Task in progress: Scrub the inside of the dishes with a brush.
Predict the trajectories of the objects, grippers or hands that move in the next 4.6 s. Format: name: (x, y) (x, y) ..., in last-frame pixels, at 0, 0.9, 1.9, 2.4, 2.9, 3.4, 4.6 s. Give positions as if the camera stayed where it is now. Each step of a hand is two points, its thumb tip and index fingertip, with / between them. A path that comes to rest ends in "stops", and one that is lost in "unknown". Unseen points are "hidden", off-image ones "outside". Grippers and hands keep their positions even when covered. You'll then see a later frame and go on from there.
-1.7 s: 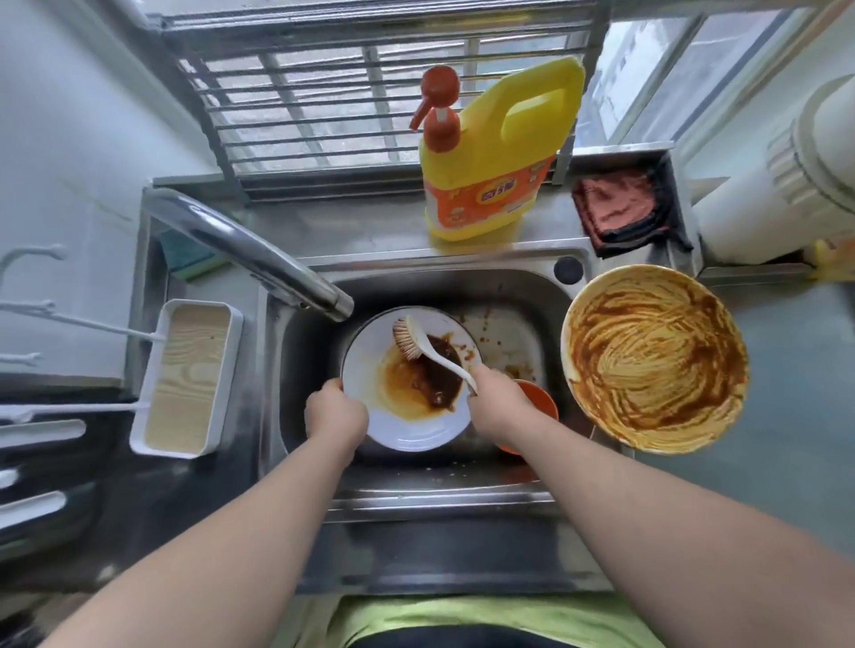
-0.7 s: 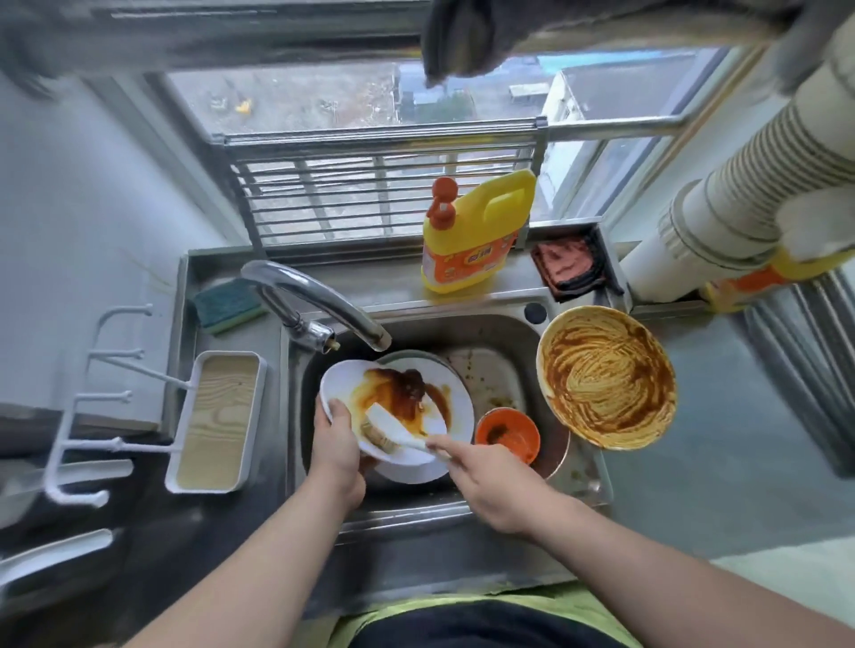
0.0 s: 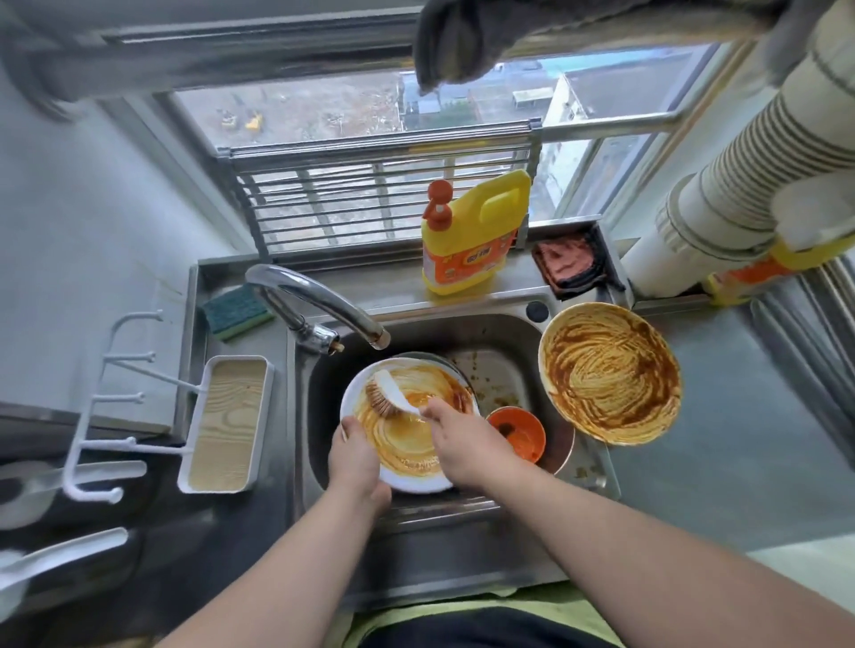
white dish brush: (412, 408) (399, 424) (426, 461) (408, 441) (401, 433) (435, 443) (444, 386)
white plate: (407, 425) (417, 419) (421, 434) (405, 414) (403, 417) (398, 400) (423, 421)
left hand: (345, 417)/(363, 412) (351, 421)/(365, 413) (346, 417)/(362, 416) (343, 403)/(352, 402) (342, 405)/(357, 400) (331, 393)/(347, 386) (380, 416)/(386, 405)
right hand: (439, 420)/(424, 418) (420, 432)/(410, 429) (453, 471)/(442, 473) (433, 451)/(421, 450) (429, 449)/(416, 441) (468, 460)/(453, 451) (463, 397)/(452, 394)

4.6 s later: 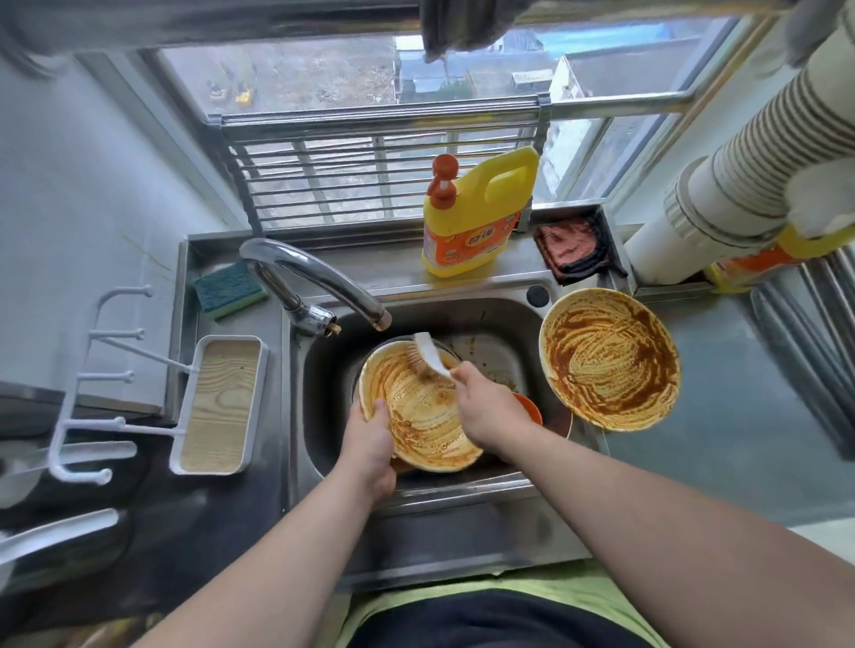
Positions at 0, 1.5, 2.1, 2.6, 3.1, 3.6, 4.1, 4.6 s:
white dish brush: (444, 370) (591, 335) (449, 375) (471, 372) (489, 399) (461, 393) (465, 377) (451, 422)
white plate: (421, 405) (618, 360) stops
white plate: (431, 354) (431, 354) (423, 387) (427, 404) (439, 429) (437, 416) (425, 398) (399, 387)
left hand: (377, 399)/(383, 388) (431, 398)/(428, 392) (365, 412)/(354, 402) (370, 389)/(364, 415) (376, 455)/(391, 443) (358, 391)/(361, 385) (347, 398)/(340, 393) (318, 388)/(322, 387)
right hand: (462, 381)/(451, 378) (611, 372)/(631, 379) (465, 396)/(470, 402) (485, 418)/(472, 407) (503, 421)/(506, 430) (489, 398)/(464, 386) (502, 395)/(479, 384) (488, 433)/(468, 426)

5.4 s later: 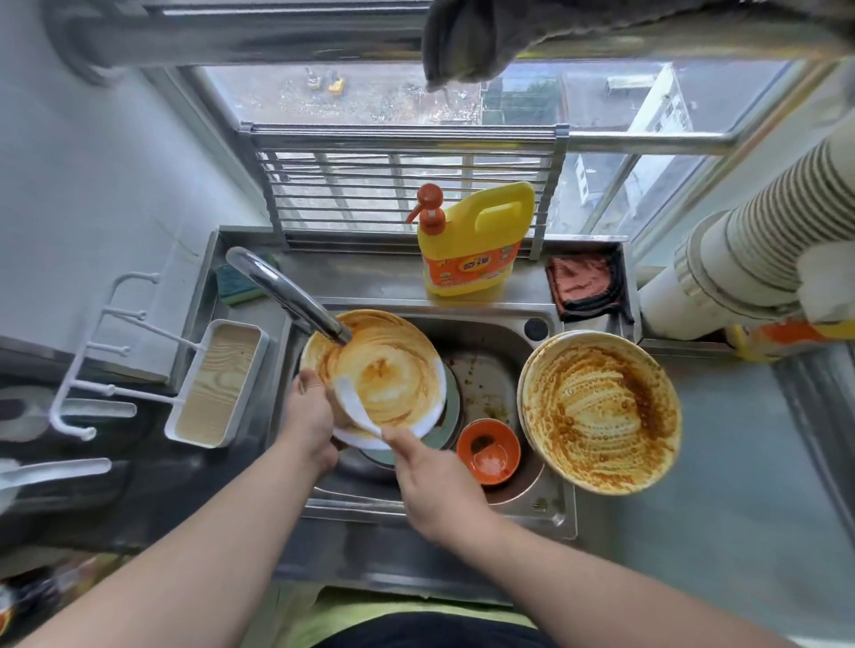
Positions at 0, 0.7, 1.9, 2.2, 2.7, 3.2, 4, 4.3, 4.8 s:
white dish brush: (371, 426) (410, 381) (428, 377) (397, 449) (422, 448) (449, 400) (358, 423) (395, 377) (408, 367)
white plate: (374, 378) (392, 402) (346, 394) (345, 377) (359, 373) (360, 377) (386, 400) (389, 423) (388, 411)
left hand: (309, 369)/(325, 366) (322, 376)/(345, 379) (291, 367)/(303, 368) (285, 370)/(306, 367) (298, 378)/(314, 362) (302, 361)/(321, 358) (353, 448)/(349, 393) (358, 462)/(363, 398) (353, 406)/(355, 384)
right hand: (401, 454)/(383, 433) (432, 398)/(416, 385) (458, 397)/(438, 377) (416, 476)/(404, 452) (442, 470)/(431, 453) (474, 426)/(456, 399) (384, 441)/(372, 430) (410, 393)/(400, 380) (416, 377)/(410, 372)

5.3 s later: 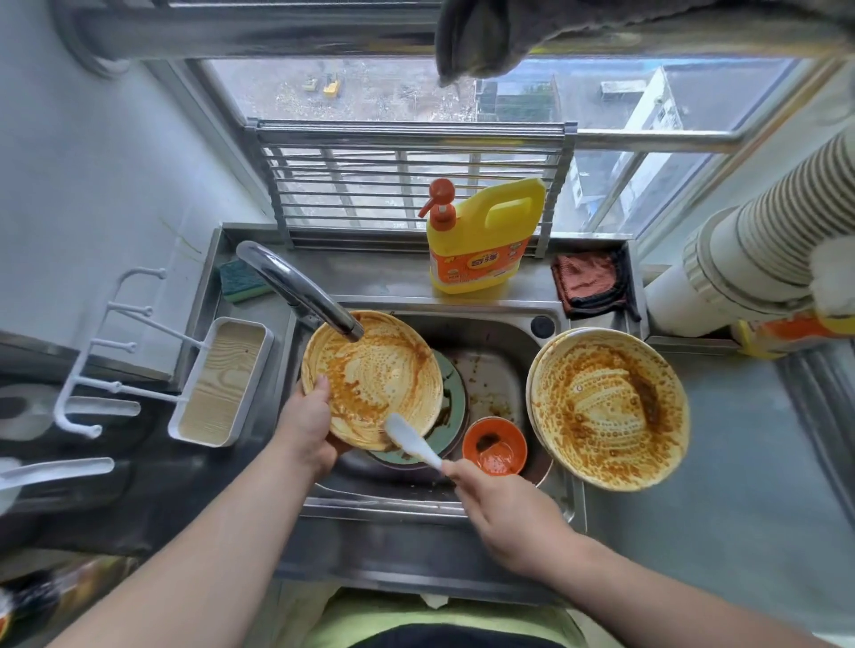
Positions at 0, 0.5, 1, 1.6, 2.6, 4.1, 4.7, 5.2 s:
white dish brush: (430, 457) (444, 391) (427, 371) (424, 425) (676, 405) (456, 403) (366, 418) (372, 449)
white plate: (373, 381) (360, 387) (385, 402) (370, 388) (615, 415) (607, 410) stops
pale green plate: (446, 408) (446, 408) (446, 408) (446, 408) (446, 408) (356, 414) (372, 396) (370, 397)
left hand: (322, 377)/(329, 370) (309, 372)/(318, 369) (331, 378)/(348, 376) (314, 357)/(338, 361) (546, 381)/(538, 373) (350, 392)/(364, 369) (331, 374)/(343, 361) (322, 394)/(332, 386)
right hand: (456, 485)/(443, 467) (484, 417)/(454, 398) (444, 388)/(436, 383) (442, 449)/(436, 448) (686, 435)/(707, 458) (471, 413)/(476, 436) (394, 429)/(382, 412) (402, 469)/(394, 460)

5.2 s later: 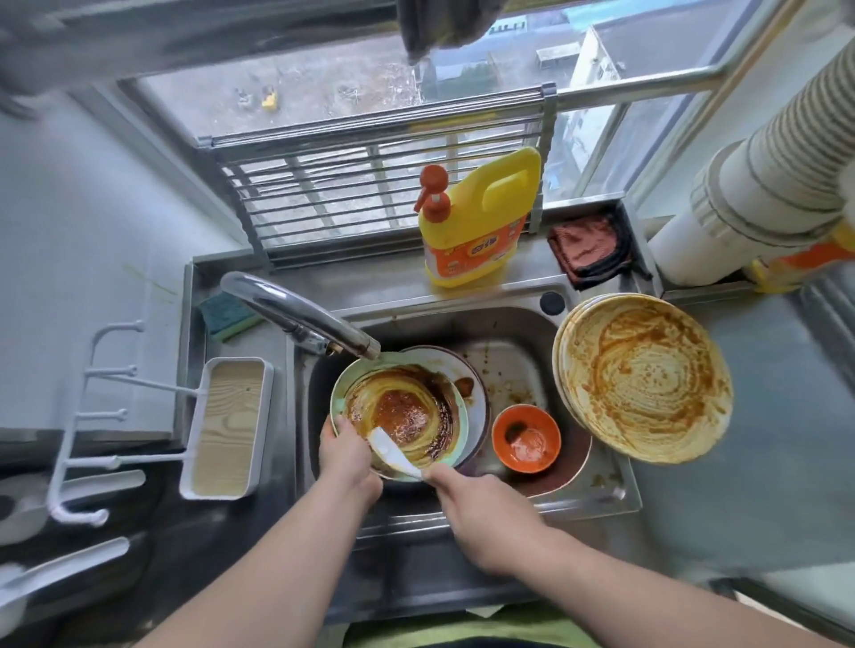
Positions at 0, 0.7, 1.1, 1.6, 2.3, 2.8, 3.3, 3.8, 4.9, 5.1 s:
white dish brush: (407, 468) (463, 425) (452, 440) (446, 401) (424, 478) (440, 377) (428, 479) (461, 410) (403, 398) (401, 414)
pale green plate: (399, 415) (391, 406) (395, 402) (420, 420) (392, 392) (406, 430) (383, 402) (390, 416) (429, 419) (429, 423)
left hand: (338, 418)/(347, 408) (330, 400)/(342, 393) (335, 396)/(341, 391) (353, 391)/(367, 386) (340, 364)/(343, 353) (359, 372)/(367, 365) (341, 378)/(338, 356) (335, 396)/(335, 374) (362, 402)/(373, 397) (361, 398)/(371, 393)
right hand: (444, 483)/(432, 474) (494, 440)/(492, 445) (476, 454)/(474, 464) (464, 410)/(458, 422) (456, 499)/(459, 497) (509, 399)/(459, 376) (448, 494)/(433, 470) (495, 423)/(474, 423) (422, 411)/(408, 407) (419, 423)/(405, 420)

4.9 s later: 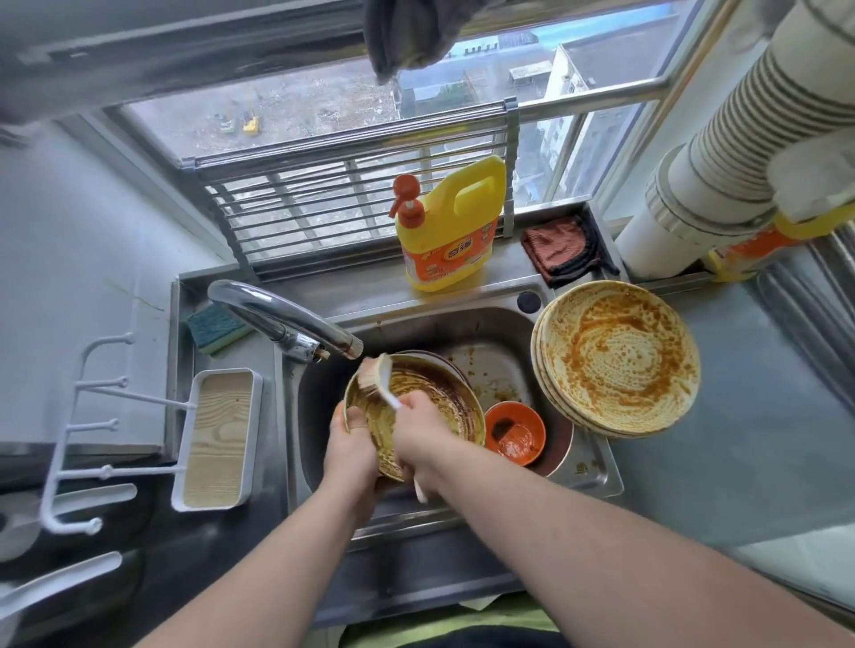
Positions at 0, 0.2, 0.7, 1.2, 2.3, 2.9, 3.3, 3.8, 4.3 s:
white dish brush: (390, 398) (388, 413) (466, 428) (432, 410) (414, 450) (492, 374) (676, 344) (618, 357) (440, 388)
pale green plate: (415, 415) (415, 418) (392, 413) (402, 402) (390, 393) (397, 394) (569, 358) (618, 353) (618, 353)
white plate with dark rim: (430, 357) (430, 357) (430, 357) (430, 357) (430, 357) (430, 357) (430, 357) (430, 357) (412, 410)
left hand: (350, 405)/(361, 400) (349, 401)/(359, 396) (337, 381)/(338, 369) (383, 417)/(382, 351) (368, 420)/(354, 357) (346, 420)/(342, 376) (494, 350)/(506, 333) (460, 362)/(463, 353) (370, 428)/(366, 420)
right hand: (408, 409)/(395, 407) (406, 421)/(392, 419) (490, 431)/(483, 441) (444, 416)/(430, 416) (426, 464)/(419, 462) (491, 399)/(503, 409) (675, 387)/(671, 368) (624, 395)/(627, 381) (469, 407)/(455, 392)

